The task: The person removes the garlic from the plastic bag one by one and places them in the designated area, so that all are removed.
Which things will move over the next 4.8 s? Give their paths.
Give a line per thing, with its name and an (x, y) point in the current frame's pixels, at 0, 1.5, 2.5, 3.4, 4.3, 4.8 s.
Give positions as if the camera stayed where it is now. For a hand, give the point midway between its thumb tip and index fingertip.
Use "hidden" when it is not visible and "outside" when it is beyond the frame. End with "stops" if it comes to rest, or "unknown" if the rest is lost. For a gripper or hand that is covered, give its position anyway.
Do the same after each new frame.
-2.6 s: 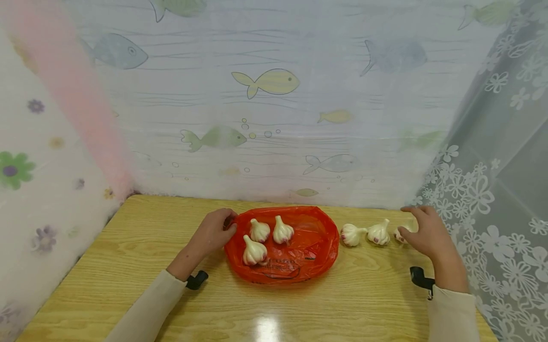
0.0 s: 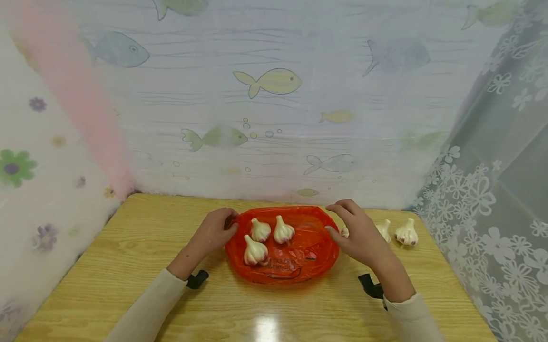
right hand: (324, 220) (275, 238) (250, 253) (247, 262) (249, 258) (257, 258)

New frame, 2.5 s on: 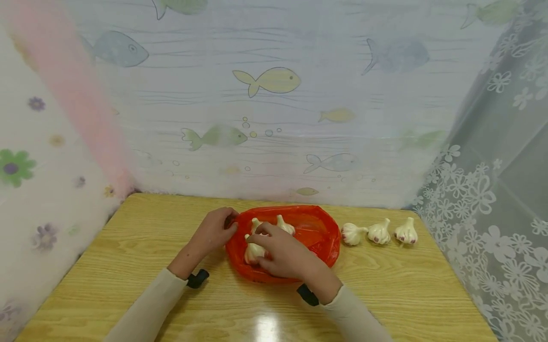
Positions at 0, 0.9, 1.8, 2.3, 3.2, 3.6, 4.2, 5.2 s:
white garlic bulb: (254, 252) (254, 254) (257, 250) (265, 250) (283, 247) (295, 244) (309, 242) (333, 241)
right hand: (250, 252) (247, 261) (249, 257) (256, 257) (274, 253) (285, 251) (300, 248) (324, 246)

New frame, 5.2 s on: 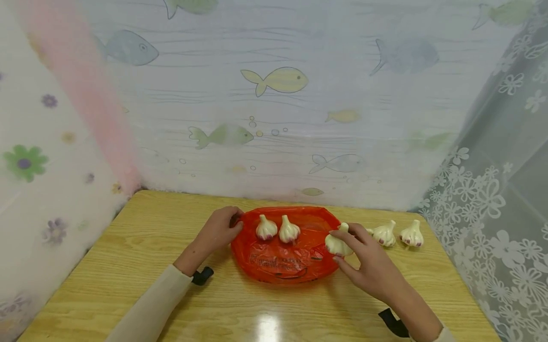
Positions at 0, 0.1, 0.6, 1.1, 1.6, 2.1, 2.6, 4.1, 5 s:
white garlic bulb: (337, 242) (341, 242) (355, 243) (361, 248) (360, 252) (360, 254) (359, 257) hidden hidden
right hand: (328, 247) (332, 246) (346, 246) (353, 251) (352, 254) (351, 256) (350, 257) (338, 243) (313, 232)

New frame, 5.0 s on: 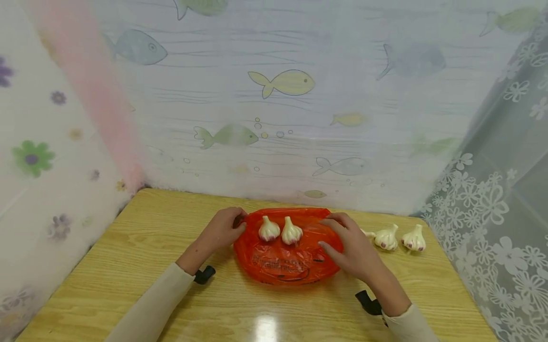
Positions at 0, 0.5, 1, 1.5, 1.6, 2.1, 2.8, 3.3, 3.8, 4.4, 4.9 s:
white garlic bulb: (292, 233) (292, 233) (292, 233) (291, 234) (291, 234) (292, 238) (291, 235) (291, 230) (300, 225) (312, 223) (323, 224)
right hand: (316, 234) (304, 232) (292, 232) (284, 237) (283, 237) (282, 241) (283, 241) (283, 236) (291, 233) (302, 229) (311, 229)

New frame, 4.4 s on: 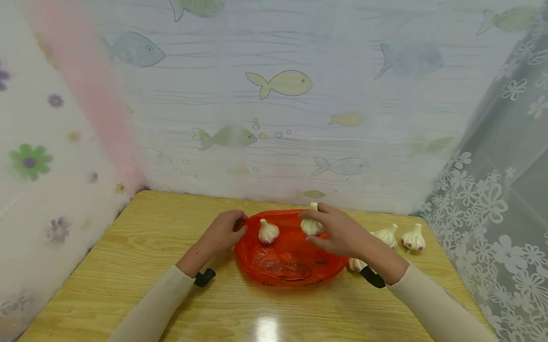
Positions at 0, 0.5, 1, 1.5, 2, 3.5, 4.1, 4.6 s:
white garlic bulb: (312, 223) (322, 224) (337, 227) (350, 232) (365, 239) (394, 256) (393, 260) (390, 262)
right hand: (301, 229) (310, 229) (323, 232) (337, 235) (351, 240) (380, 257) stops

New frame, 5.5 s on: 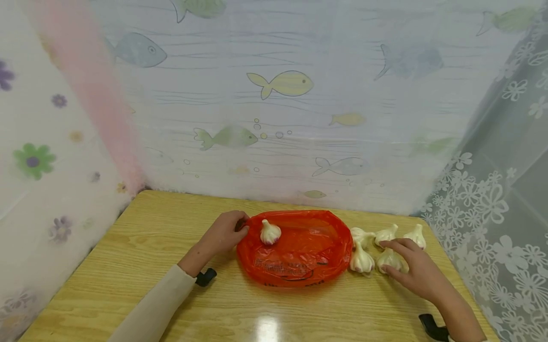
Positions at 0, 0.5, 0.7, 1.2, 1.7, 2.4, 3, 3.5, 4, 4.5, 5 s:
right hand: (377, 255) (370, 249) (365, 244) (351, 240) (331, 239) (305, 243) (287, 245) (278, 244) (270, 245) (265, 245) (262, 244)

